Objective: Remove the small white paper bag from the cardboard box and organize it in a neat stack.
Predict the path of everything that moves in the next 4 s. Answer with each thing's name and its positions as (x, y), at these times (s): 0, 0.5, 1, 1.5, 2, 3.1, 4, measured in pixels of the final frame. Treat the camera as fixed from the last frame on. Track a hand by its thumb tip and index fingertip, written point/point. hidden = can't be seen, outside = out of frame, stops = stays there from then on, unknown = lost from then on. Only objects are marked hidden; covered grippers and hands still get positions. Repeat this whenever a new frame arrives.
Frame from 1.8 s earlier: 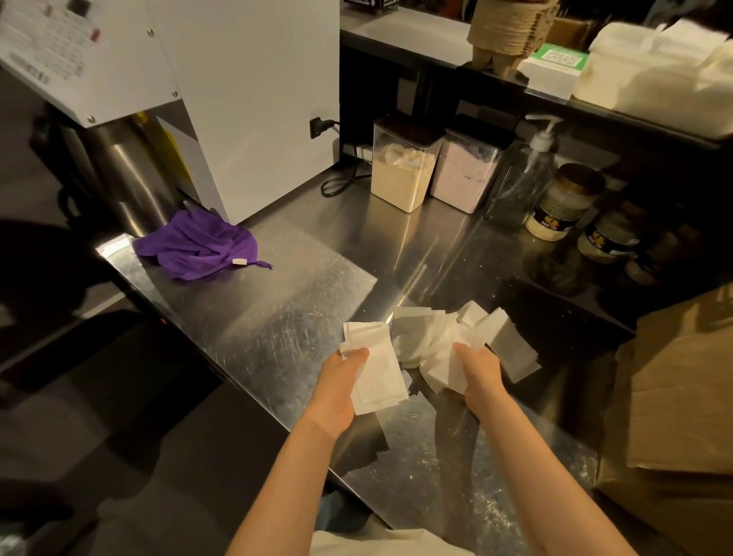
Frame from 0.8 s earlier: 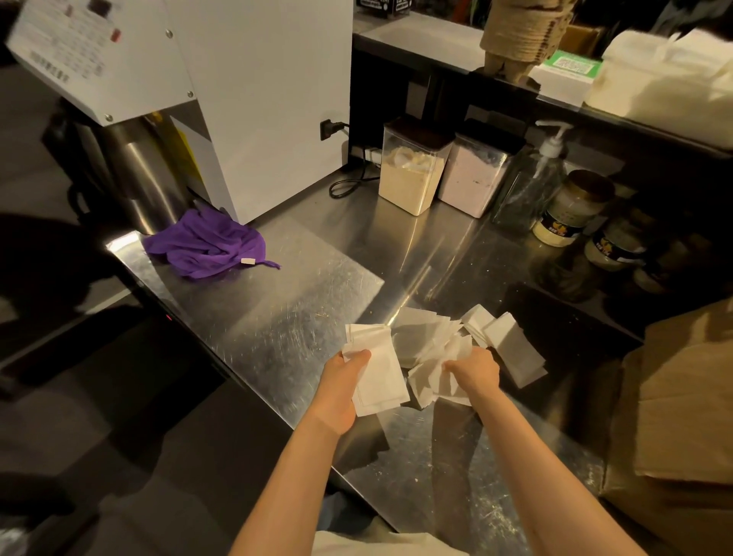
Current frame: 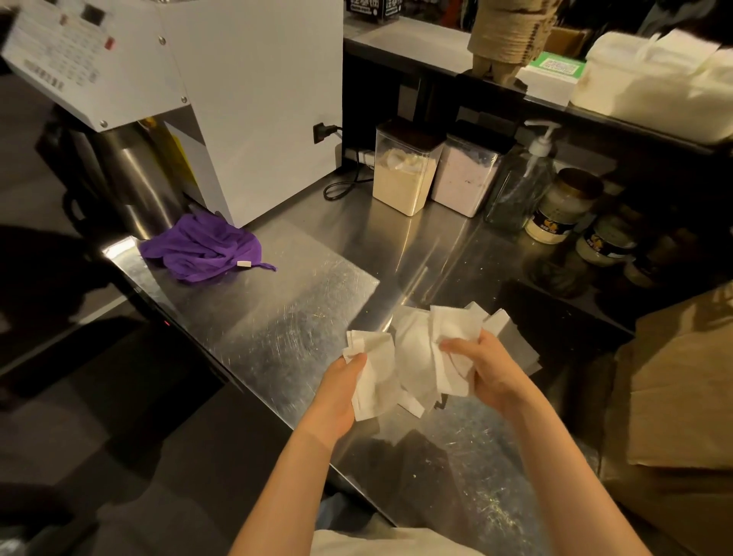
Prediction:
stack of white paper bags: (373, 374) (382, 374) (384, 369) (391, 372) (360, 371) stops
small bunch of white paper bags: (444, 352) (416, 351) (429, 341) hidden hidden hidden hidden
loose pile of white paper bags: (410, 321) (410, 321) (410, 321) (410, 321) (410, 321) (421, 338) (417, 334)
few white paper bags: hidden hidden hidden hidden (422, 390) (422, 390) (428, 376)
left hand: (365, 355)/(375, 351) (371, 338)/(394, 341) (387, 354)/(393, 348) (387, 342)/(403, 344) (361, 358)/(359, 350) stops
right hand: (434, 341)/(437, 322) (406, 341)/(410, 324) (427, 322)/(423, 317) (399, 339)/(401, 329) (459, 348)/(480, 334) (453, 337)/(451, 324) (439, 358)/(438, 357)

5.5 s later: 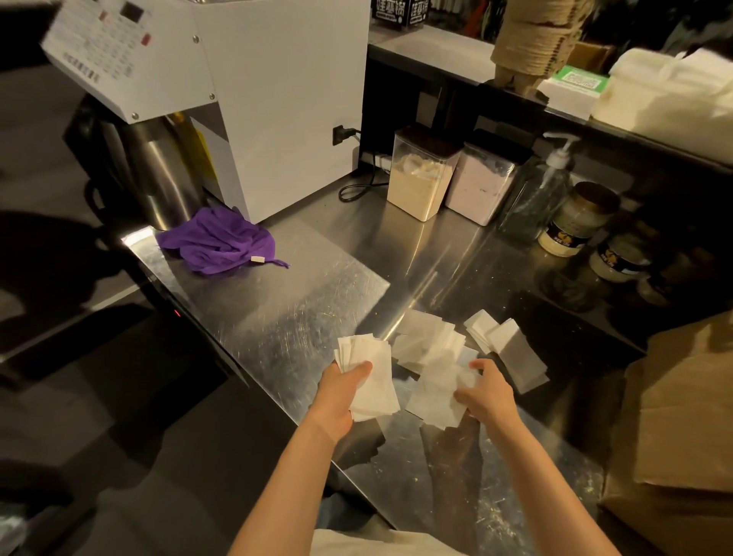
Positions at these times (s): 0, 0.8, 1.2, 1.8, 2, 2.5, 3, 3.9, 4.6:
stack of white paper bags: (369, 377) (370, 378) (373, 379) (376, 379) (375, 376) (361, 374) (365, 374) (383, 363) (384, 370)
loose pile of white paper bags: (426, 340) (426, 340) (426, 340) (426, 343) (425, 347) (414, 344) (408, 339) hidden hidden
few white paper bags: (440, 392) (432, 393) (441, 375) (440, 344) hidden hidden hidden hidden hidden
left hand: (370, 364)/(366, 356) (372, 366)/(368, 359) (371, 363)/(370, 360) (374, 362)/(372, 362) (372, 361)/(370, 360) (359, 357)/(352, 358) (368, 348)/(364, 357) (379, 348)/(383, 343) (394, 362)/(393, 360)
right hand: (456, 392)/(468, 364) (439, 390)/(445, 391) (445, 370)/(461, 354) (437, 337)/(452, 321) (430, 345)/(463, 330) (412, 343)/(443, 323) (408, 335)/(427, 308) (407, 329)/(416, 322) (422, 330)/(408, 341)

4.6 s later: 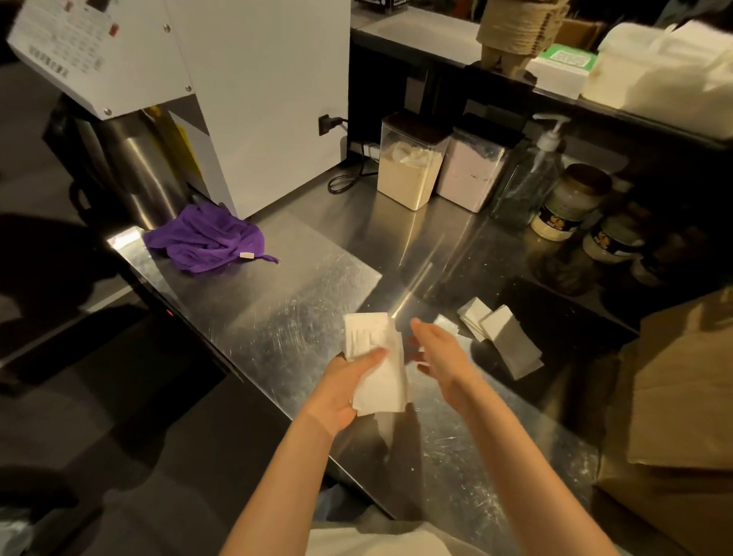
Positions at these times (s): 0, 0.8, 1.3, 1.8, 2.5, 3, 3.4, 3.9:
stack of white paper bags: (377, 362) (389, 360) (388, 363) (387, 361) (379, 362) (372, 361) (367, 357) (371, 348)
fanned bunch of white paper bags: (508, 339) (502, 345) (514, 321) (476, 331) (435, 336) (419, 364) (412, 363) (454, 317)
left hand: (386, 354)/(386, 351) (393, 348)/(392, 350) (392, 349)/(387, 351) (392, 350)/(387, 351) (390, 350)/(393, 346) (371, 349)/(385, 353) (378, 353)/(385, 346) (373, 338)/(376, 334)
right hand: (413, 321)/(400, 332) (500, 339)/(511, 328) (511, 300)/(515, 297) (469, 323)/(473, 317) (430, 320)/(420, 315) (407, 337)/(403, 340) (406, 335)/(397, 339) (455, 295)/(445, 284)

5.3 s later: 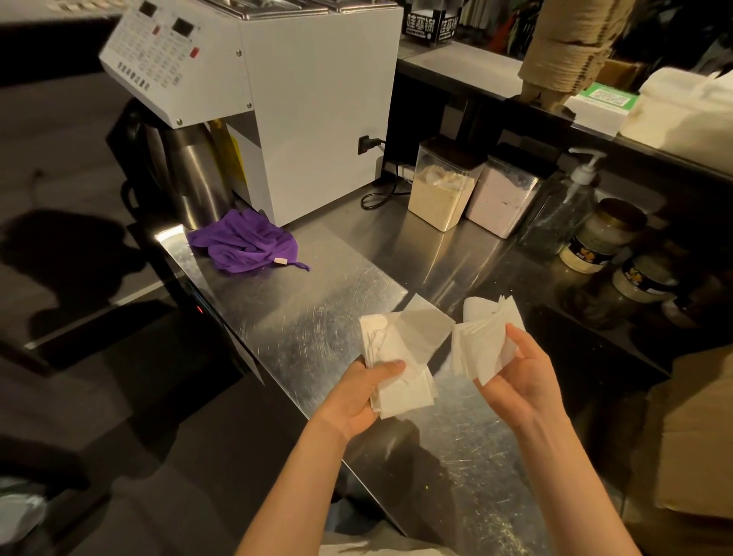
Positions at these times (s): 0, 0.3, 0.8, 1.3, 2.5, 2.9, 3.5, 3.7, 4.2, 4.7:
stack of white paper bags: (399, 362) (401, 363) (383, 343) (392, 349) (402, 375) (400, 374) (389, 346) (396, 346) (400, 354) (396, 361)
fanned bunch of white paper bags: (486, 338) (483, 317) (419, 368) (457, 343) (440, 376) (438, 371) (422, 364) (431, 362) (444, 350) (440, 374)
left hand: (404, 368)/(402, 354) (406, 369)/(407, 355) (404, 356)/(403, 345) (407, 367)/(402, 350) (421, 386)/(424, 358) (419, 385)/(426, 362) (405, 363)/(410, 348) (412, 359)/(417, 341) (420, 364)/(421, 343) (396, 338)/(419, 340)
right hand: (498, 320)/(480, 316) (487, 308)/(466, 292) (427, 347)/(422, 341) (460, 318)/(454, 313) (424, 356)/(419, 342) (430, 348)/(424, 341) (428, 347)/(428, 333) (432, 339)/(434, 330) (445, 333)/(447, 324) (429, 350)/(419, 343)

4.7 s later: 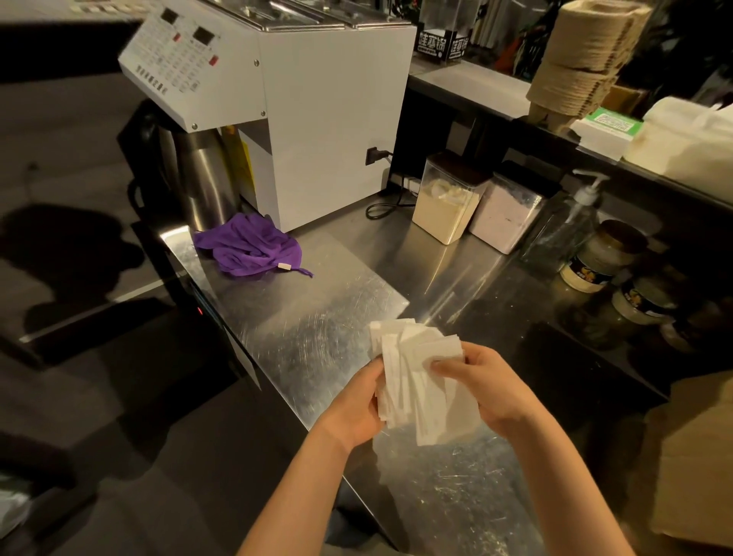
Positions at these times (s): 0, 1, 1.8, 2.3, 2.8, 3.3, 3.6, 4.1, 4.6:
stack of white paper bags: (396, 373) (398, 374) (414, 389) (422, 373) (427, 396) (428, 390) (429, 387) (430, 394) (458, 332)
left hand: (397, 349)/(421, 352) (394, 344)/(418, 351) (429, 375)/(427, 373) (414, 370)/(403, 347) (414, 423)/(413, 373) (412, 406)/(412, 375) (417, 410)/(415, 373) (411, 402)/(420, 378) (448, 300)/(444, 306)
right hand: (431, 363)/(421, 355) (430, 358)/(426, 354) (430, 335)/(441, 322) (440, 389)/(443, 369) (438, 415)/(444, 375) (446, 413)/(445, 379) (441, 412)/(441, 375) (424, 409)/(437, 339) (453, 316)/(456, 305)

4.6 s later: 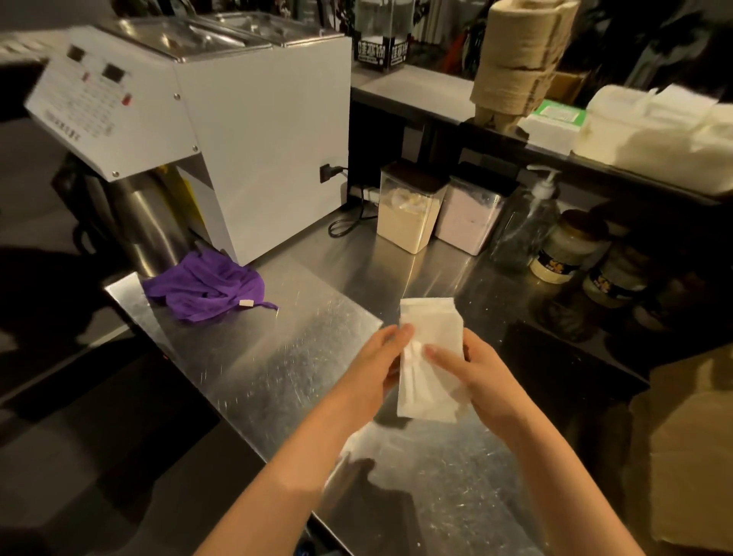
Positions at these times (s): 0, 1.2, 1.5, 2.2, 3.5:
stack of white paper bags: (431, 359) (598, 138) (613, 120) (629, 75) (613, 125)
left hand: (415, 327)/(413, 330) (590, 136)/(590, 130) (604, 118)/(606, 110) (619, 69)/(612, 60) (605, 105)/(592, 117)
right hand: (421, 346)/(425, 329) (613, 128)/(605, 124) (627, 110)/(629, 104) (674, 36)/(652, 25) (632, 108)/(615, 118)

